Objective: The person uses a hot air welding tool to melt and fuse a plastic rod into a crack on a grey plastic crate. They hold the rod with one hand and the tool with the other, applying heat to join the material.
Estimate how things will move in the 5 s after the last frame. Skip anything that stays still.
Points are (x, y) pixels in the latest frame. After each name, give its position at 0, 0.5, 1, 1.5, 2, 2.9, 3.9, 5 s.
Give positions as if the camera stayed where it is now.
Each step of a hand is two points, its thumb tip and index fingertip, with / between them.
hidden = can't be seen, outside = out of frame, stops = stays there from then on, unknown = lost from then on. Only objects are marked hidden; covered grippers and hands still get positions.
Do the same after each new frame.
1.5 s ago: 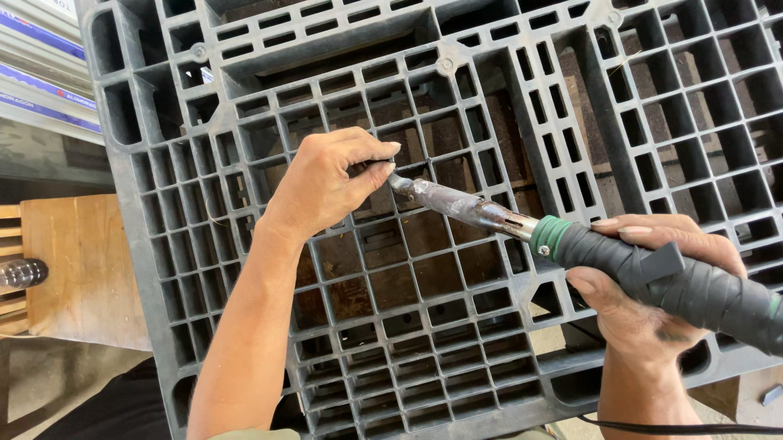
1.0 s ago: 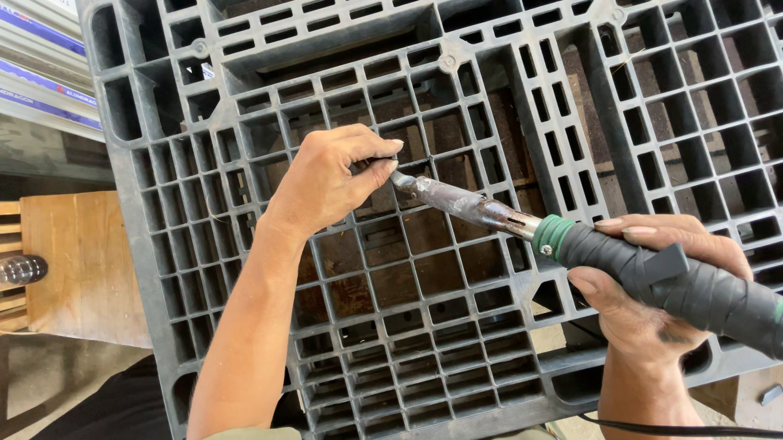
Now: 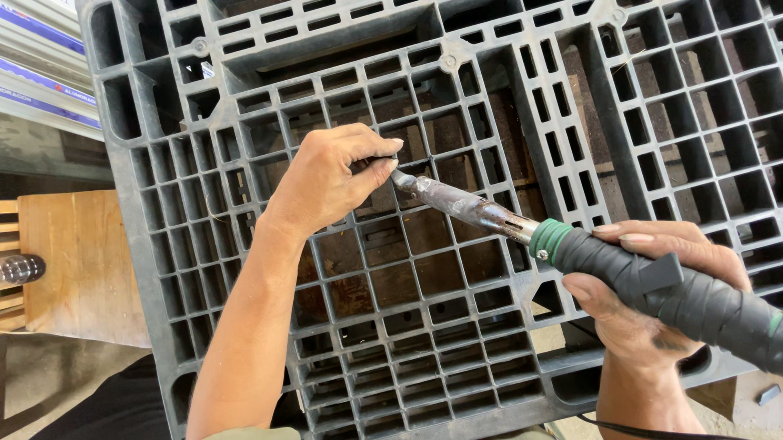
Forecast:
plastic welding iron with taped handle and green collar: (549, 241) (547, 242) (545, 242) (543, 243) (539, 243) (539, 246) (537, 249) (535, 252)
right hand: (571, 265)/(648, 245) (569, 267)/(643, 244) (566, 268)/(638, 247) (561, 271)/(633, 245) (557, 276)/(628, 247) (555, 277)/(627, 244) (549, 283)/(619, 249) (545, 289)/(615, 252)

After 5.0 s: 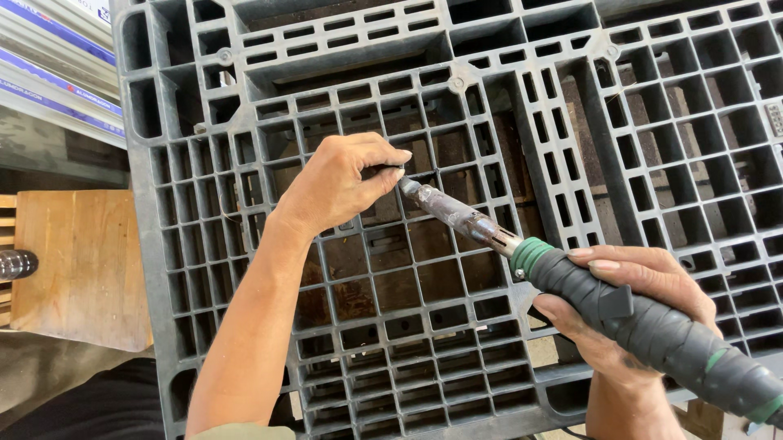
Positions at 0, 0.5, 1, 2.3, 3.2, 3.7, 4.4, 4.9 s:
plastic welding iron with taped handle and green collar: (532, 259) (540, 261) (548, 251) (515, 238) (584, 230) (610, 206) (619, 206) (621, 205)
short grey plastic filler rod: (383, 169) (380, 164) (374, 176) (369, 178) (277, 227) (255, 231) (267, 226) (272, 228)
left hand: (402, 175)/(411, 157) (398, 172)/(407, 154) (386, 180)/(397, 161) (381, 185)/(394, 169) (273, 235)/(264, 221) (257, 238)/(246, 233) (269, 232)/(262, 225) (273, 232)/(267, 225)
right hand: (541, 294)/(607, 260) (557, 293)/(620, 266) (571, 282)/(625, 251) (537, 270)/(587, 232) (619, 247)/(691, 207) (653, 231)/(702, 204) (670, 228)/(714, 195) (672, 229)/(717, 195)

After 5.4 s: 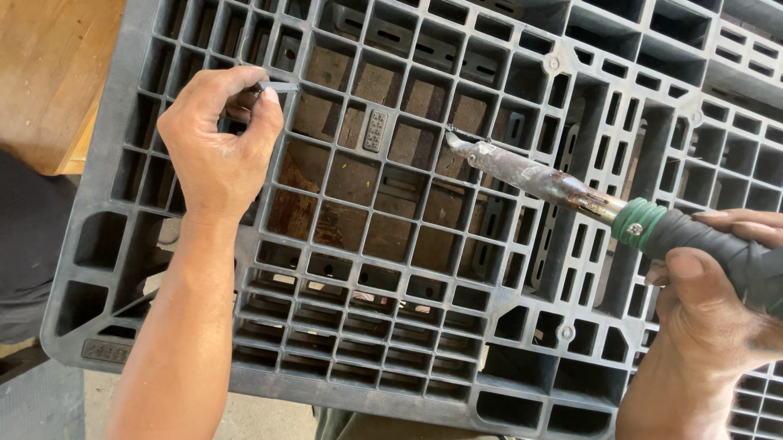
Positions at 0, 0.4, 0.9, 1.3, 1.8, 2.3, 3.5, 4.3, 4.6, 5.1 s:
plastic welding iron with taped handle and green collar: (639, 225) (646, 233) (643, 228) (638, 225) (634, 224) (628, 232) stops
right hand: (684, 259)/(727, 247) (691, 271)/(734, 256) (689, 263)/(733, 250) (682, 256)/(728, 247) (675, 258)/(725, 246) (679, 264)/(720, 250) (668, 262)/(713, 250) (674, 265)/(717, 251) (673, 266)/(712, 252) (669, 268)/(706, 252)

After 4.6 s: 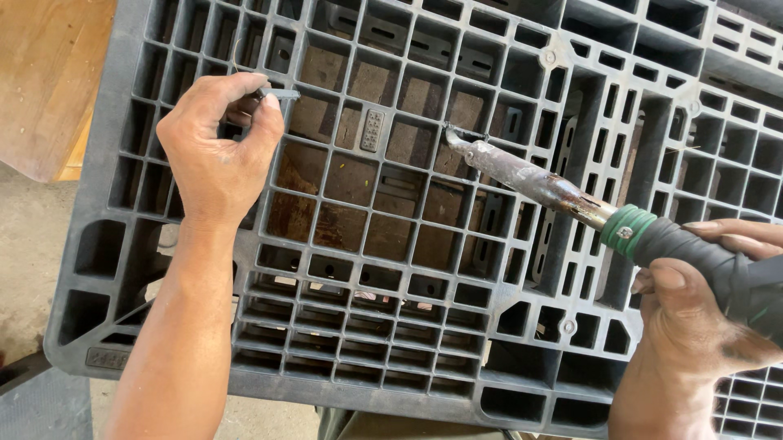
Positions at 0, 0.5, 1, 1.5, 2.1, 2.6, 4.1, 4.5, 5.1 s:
plastic welding iron with taped handle and green collar: (628, 230) (625, 229) (620, 228) (631, 235) (621, 223) (617, 223) stops
short grey plastic filler rod: (273, 93) (273, 95) (272, 94) (275, 89) (274, 85) (272, 85) (294, 98) (449, 140) hidden
left hand: (270, 94)/(269, 79) (273, 94)/(269, 84) (272, 95)/(268, 79) (270, 95)/(268, 82) (268, 93)/(266, 78) (266, 91)/(264, 77) (294, 105)/(290, 84) (449, 150)/(454, 135) (445, 114)/(450, 119)
right hand: (676, 265)/(716, 249) (671, 267)/(710, 249) (671, 262)/(706, 249) (679, 264)/(712, 255) (654, 257)/(713, 252) (650, 247)/(708, 250) (648, 242)/(706, 236) (653, 235)/(719, 231) (634, 247)/(720, 232)

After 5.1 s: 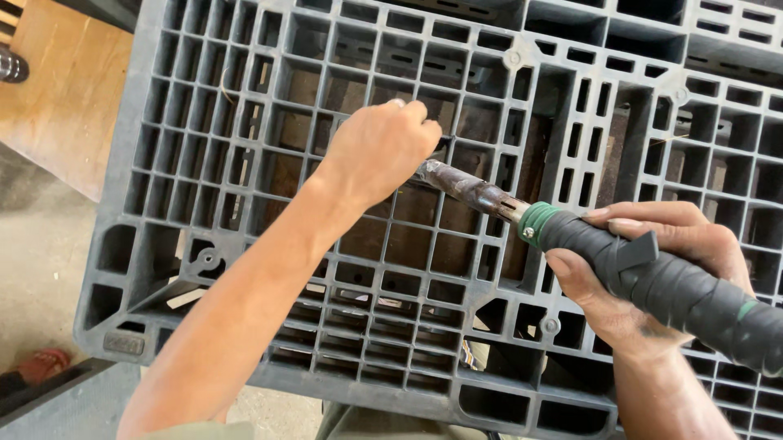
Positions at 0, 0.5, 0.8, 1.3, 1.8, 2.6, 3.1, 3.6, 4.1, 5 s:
plastic welding iron with taped handle and green collar: (538, 225) (541, 221) (538, 214) (536, 210) (539, 204) (553, 191) (573, 169) (588, 150) (575, 160) (597, 148)
left hand: (407, 141)/(411, 146) (406, 144)/(409, 147) (410, 138)/(413, 140) (415, 131)/(419, 137) (422, 122)/(423, 131) (404, 109)/(409, 122) (412, 112)/(414, 121) (412, 113)/(409, 119) (410, 108)/(409, 115) (410, 97)/(409, 101)
right hand: (560, 250)/(632, 231) (567, 241)/(638, 227) (567, 234)/(616, 223) (563, 233)/(617, 219) (554, 226)/(604, 211) (586, 197)/(629, 187) (602, 184)/(651, 171) (624, 170)/(675, 148) (585, 189)/(645, 126) (633, 170)/(693, 144)

